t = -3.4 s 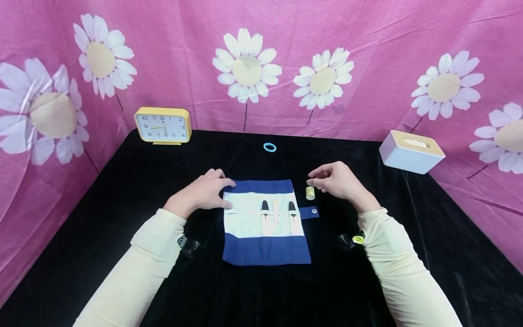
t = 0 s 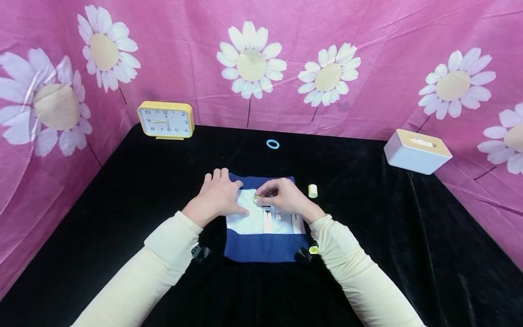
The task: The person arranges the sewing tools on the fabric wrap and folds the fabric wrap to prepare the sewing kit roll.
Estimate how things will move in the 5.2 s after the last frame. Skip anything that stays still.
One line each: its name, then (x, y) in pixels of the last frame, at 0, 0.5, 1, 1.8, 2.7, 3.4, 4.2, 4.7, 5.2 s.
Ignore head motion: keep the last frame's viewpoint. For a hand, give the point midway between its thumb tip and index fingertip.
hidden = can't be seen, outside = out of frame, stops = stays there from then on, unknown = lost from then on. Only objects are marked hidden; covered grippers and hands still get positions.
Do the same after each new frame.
small gold thimble: (257, 197) (256, 198) (256, 199) (256, 201) (256, 203) (257, 206) stops
left hand: (250, 201) (253, 210) stops
right hand: (261, 201) (261, 201) (261, 200) (262, 201) (261, 204) (261, 210) stops

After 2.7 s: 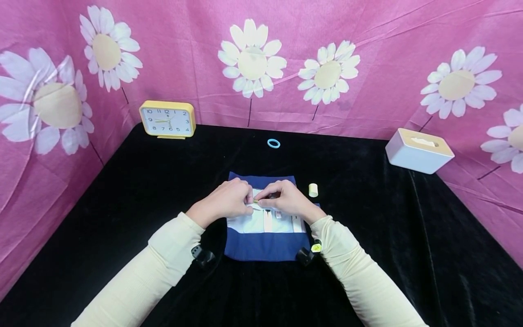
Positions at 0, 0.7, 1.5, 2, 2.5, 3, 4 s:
left hand: (254, 210) (253, 211) (254, 211) (254, 212) (254, 212) (251, 210) (242, 203)
right hand: (261, 203) (262, 209) (262, 209) (262, 211) (262, 212) (268, 196) (318, 176)

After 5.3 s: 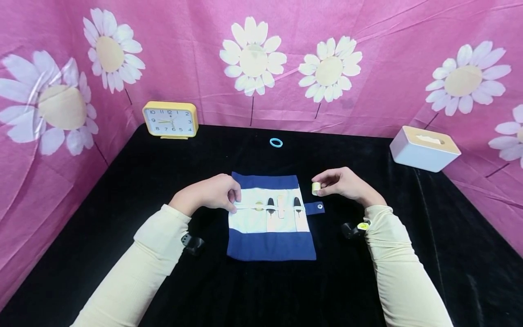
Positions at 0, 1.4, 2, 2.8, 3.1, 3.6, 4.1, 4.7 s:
pale yellow thread spool: (315, 188) (278, 184) (259, 185) (241, 196) stops
right hand: (323, 188) (284, 184) (265, 186) (248, 197) stops

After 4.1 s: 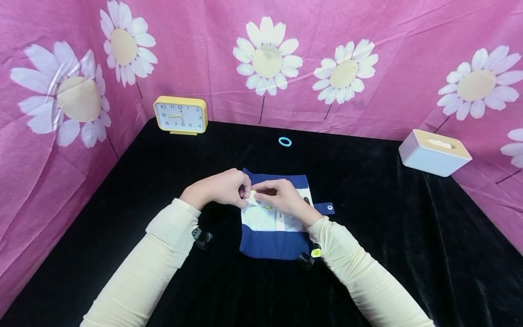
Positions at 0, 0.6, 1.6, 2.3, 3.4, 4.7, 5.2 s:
pale yellow thread spool: (253, 195) (253, 197) (251, 204) (250, 206) stops
left hand: (248, 203) (249, 203) (249, 208) (249, 209) (251, 177) stops
right hand: (258, 193) (257, 196) (257, 202) (256, 203) (303, 175) (324, 240) (328, 231)

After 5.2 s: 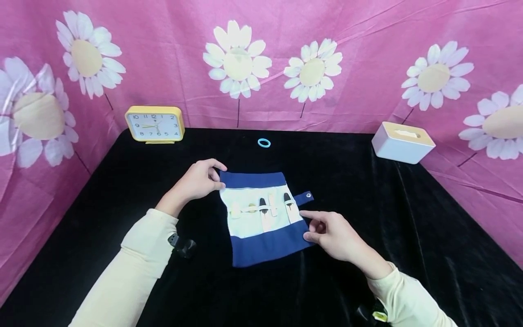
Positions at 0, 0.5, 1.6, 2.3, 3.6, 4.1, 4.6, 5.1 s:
navy and white fabric wrap: (263, 214) (271, 208) (261, 200) (262, 202) (263, 199) stops
pale yellow thread spool: (235, 212) (253, 217) (254, 220) (253, 221) (260, 219) stops
left hand: (228, 178) (229, 191) (228, 216) (230, 201) (231, 191) (229, 194) (229, 194) (228, 199)
right hand: (308, 227) (321, 202) (295, 175) (305, 188) (299, 183) (298, 184) (300, 183) (304, 194)

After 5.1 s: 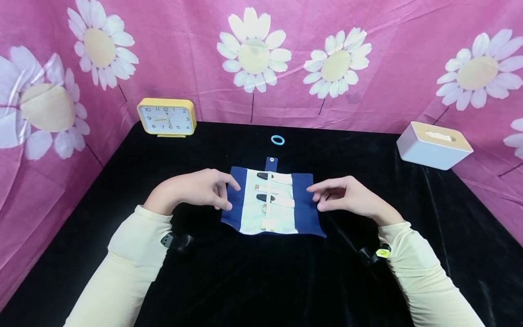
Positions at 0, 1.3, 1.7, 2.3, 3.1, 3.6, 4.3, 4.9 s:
left hand: (238, 201) (246, 205) (246, 195) (245, 192) (245, 194) (248, 214) (247, 204) (246, 211)
right hand: (320, 200) (314, 222) (313, 207) (312, 202) (296, 217) (295, 218) (296, 209) (302, 213)

